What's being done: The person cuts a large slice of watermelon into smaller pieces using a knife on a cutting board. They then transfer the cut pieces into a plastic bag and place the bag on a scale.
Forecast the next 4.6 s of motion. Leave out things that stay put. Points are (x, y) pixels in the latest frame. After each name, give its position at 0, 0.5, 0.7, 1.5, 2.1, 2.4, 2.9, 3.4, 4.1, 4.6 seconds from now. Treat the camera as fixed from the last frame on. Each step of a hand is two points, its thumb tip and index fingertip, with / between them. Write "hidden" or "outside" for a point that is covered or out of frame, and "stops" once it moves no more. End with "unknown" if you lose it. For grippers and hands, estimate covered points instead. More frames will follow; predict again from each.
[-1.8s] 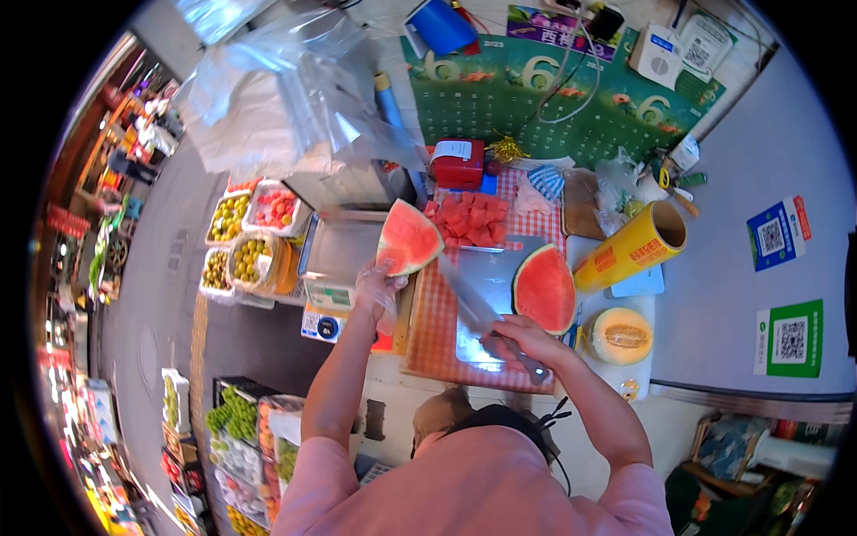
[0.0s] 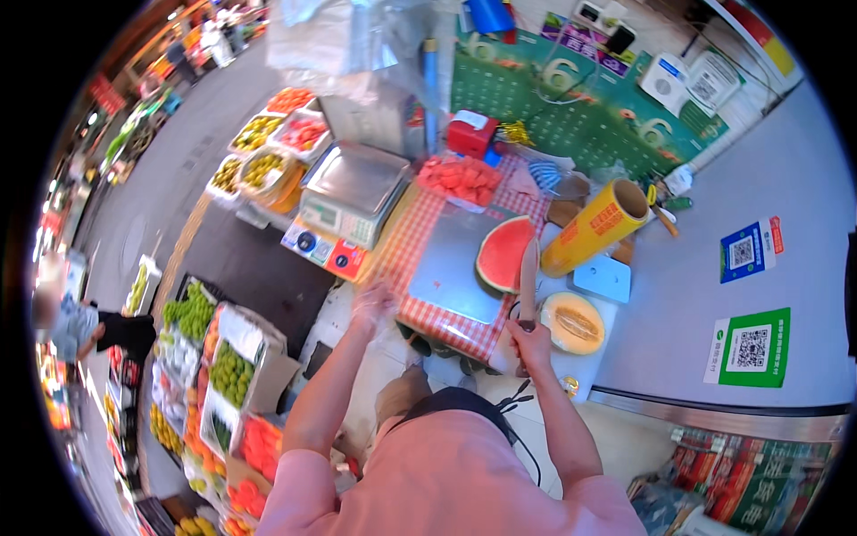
kitchen knife: (528, 297) (524, 314) (515, 306) (461, 273) (466, 289) (461, 284) (459, 277) (447, 268) (432, 285) (450, 273)
large watermelon slice: (505, 255) (519, 276) (489, 267) (443, 259) (440, 256) (443, 253) (450, 253) (429, 258) stops
left hand: (386, 285)/(389, 286) (540, 239)/(540, 240) (506, 228)/(505, 226) (404, 269)/(408, 263) (412, 272)/(410, 265) (408, 272)/(402, 269) (403, 258)/(412, 256) (423, 291)/(410, 274) (421, 290)/(417, 284) (420, 288)/(412, 274)
right hand: (510, 323)/(513, 329) (514, 311)/(513, 320) (504, 307)/(507, 317) (469, 301)/(485, 303) (466, 308)/(477, 312) (464, 306)/(474, 312) (463, 303)/(470, 315) (448, 297)/(460, 308) (430, 302)/(442, 312) (450, 302)/(462, 311)

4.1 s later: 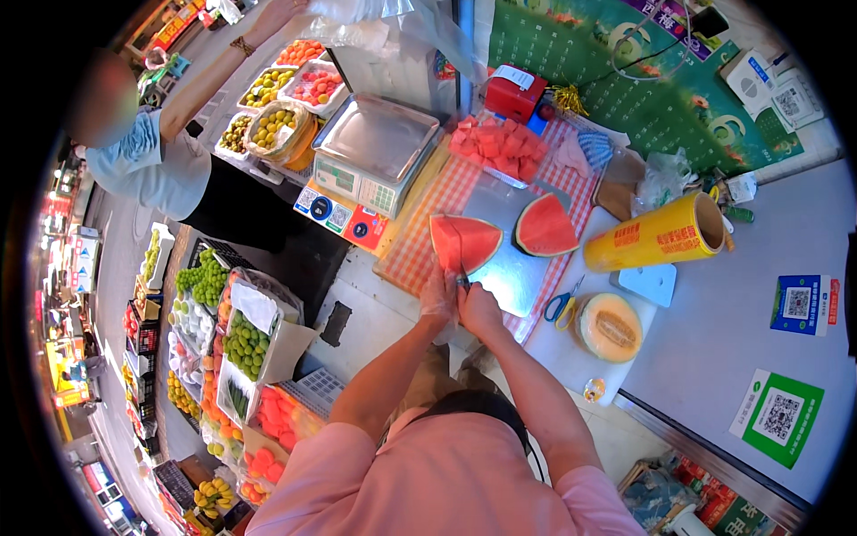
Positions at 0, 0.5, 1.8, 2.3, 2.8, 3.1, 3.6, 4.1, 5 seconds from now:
kitchen knife: (463, 265) (485, 256) (510, 266) (506, 257) (494, 286) (527, 302) (483, 245) (464, 281) (511, 291)
left hand: (450, 270)/(445, 261) (449, 269)/(440, 251) (451, 265)/(431, 246) (450, 265)/(434, 248) (451, 261)/(431, 245) (461, 269)/(444, 255) (454, 265)/(438, 244) (454, 264)/(446, 253) (452, 268)/(447, 247)
right hand: (460, 286)/(472, 296) (484, 291)/(496, 299) (509, 300)/(512, 313) (504, 286)/(507, 299) (492, 303)/(493, 321) (529, 330)/(527, 340) (482, 279)/(493, 286) (464, 303)/(473, 308) (519, 324)/(523, 328)

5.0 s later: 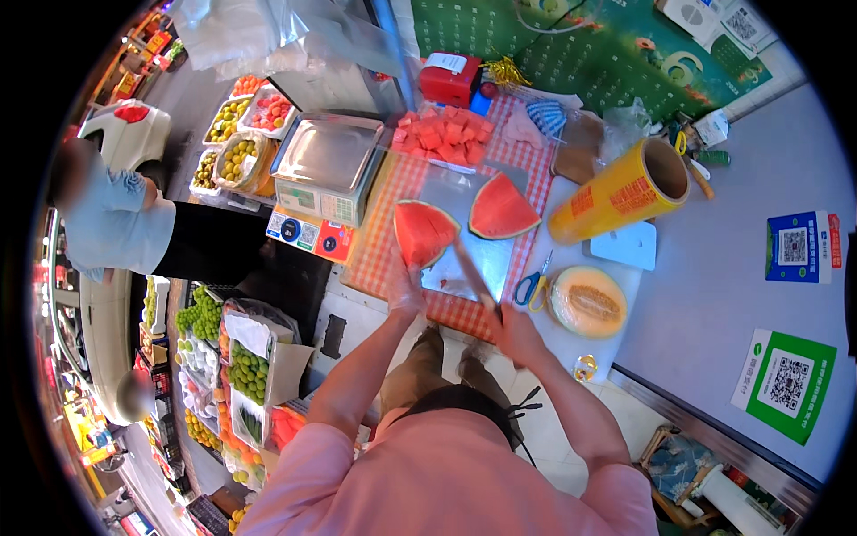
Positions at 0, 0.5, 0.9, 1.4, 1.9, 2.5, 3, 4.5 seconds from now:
kitchen knife: (475, 280) (458, 249) (456, 275) (495, 279) (443, 231) (436, 262) (468, 247) (463, 240)
right hand: (487, 312)/(495, 316) (461, 270)/(467, 277) (458, 289)/(463, 298) (506, 307)/(511, 320) (445, 261)/(459, 269) (436, 282)/(450, 288) (468, 281)/(483, 289) (466, 262)/(474, 274)

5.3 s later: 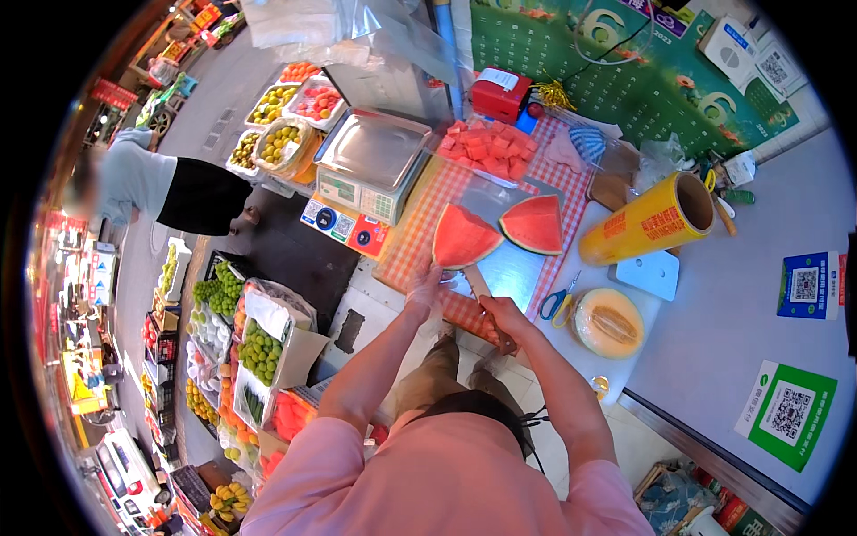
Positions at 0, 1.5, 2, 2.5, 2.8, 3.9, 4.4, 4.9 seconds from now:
kitchen knife: (481, 289) (521, 172) (530, 157) (545, 162) (483, 149) (455, 164) (443, 170) (439, 162)
large watermelon slice: (463, 237) (476, 154) (478, 139) (449, 140) (446, 140) (439, 138) (445, 137) (436, 142)
left hand: (443, 264)/(435, 247) (445, 158)/(445, 156) (463, 126)/(463, 129) (430, 124)/(425, 130) (422, 125)/(414, 130) (407, 126)/(408, 126) (420, 120)/(412, 125) (420, 120)/(407, 126)
right hand: (482, 296)/(481, 311) (515, 185)/(517, 203) (528, 175)/(536, 190) (540, 183)/(550, 193) (484, 172)/(490, 187) (442, 201)/(442, 209) (433, 199)/(439, 196) (431, 184)/(434, 197)

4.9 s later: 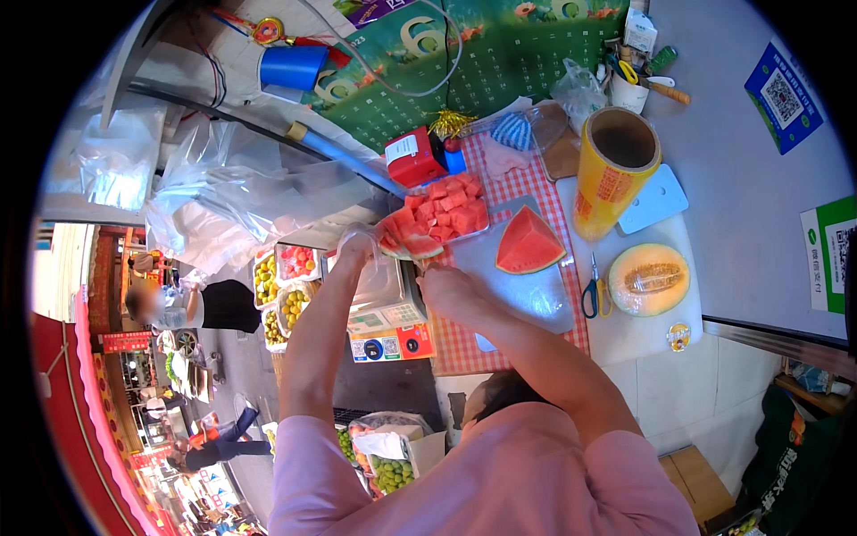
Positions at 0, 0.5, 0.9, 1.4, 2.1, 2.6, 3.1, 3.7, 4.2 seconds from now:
large watermelon slice: (404, 234) (391, 240) (398, 228) (391, 232) (398, 254) (403, 326) (554, 506) hidden hidden
left hand: (378, 229)/(374, 240) (367, 242)/(365, 244) (369, 230)/(362, 239) (364, 234)/(360, 242) (384, 275)/(385, 269) (399, 355)/(397, 344) (557, 513)/(554, 508) (508, 501)/(513, 498) (499, 300)/(493, 282)
right hand: (422, 282)/(433, 289) (426, 277)/(432, 288) (427, 283)/(437, 292) (437, 279)/(438, 284) (511, 257)/(519, 256) (523, 179)/(538, 181) (490, 206)/(505, 201) (503, 223)/(511, 215) (567, 240)/(582, 234)

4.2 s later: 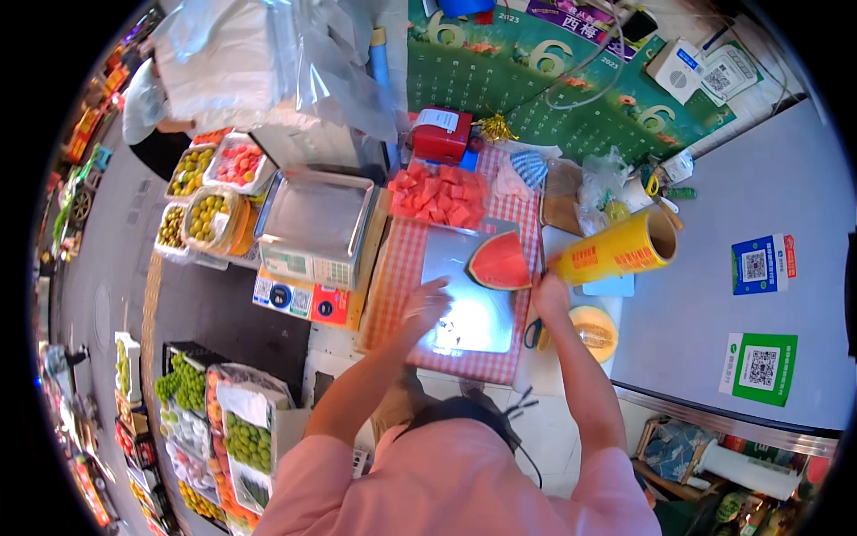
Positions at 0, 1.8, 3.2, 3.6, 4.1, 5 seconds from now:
kitchen knife: hidden (472, 295) (468, 329) (540, 316) (460, 287) (468, 290)
watermelon wedge: (499, 263) (443, 285) (447, 286) stops
left hand: (445, 300)/(444, 281) (428, 309)/(421, 293) (436, 306)/(419, 286) (437, 316)/(424, 304) (436, 304)/(430, 296) (437, 303)/(433, 295)
right hand: (536, 276)/(546, 277) (469, 326)/(474, 332) (470, 345)/(471, 358) (537, 326)/(535, 333) (459, 320)/(469, 322) (471, 321)/(479, 326)

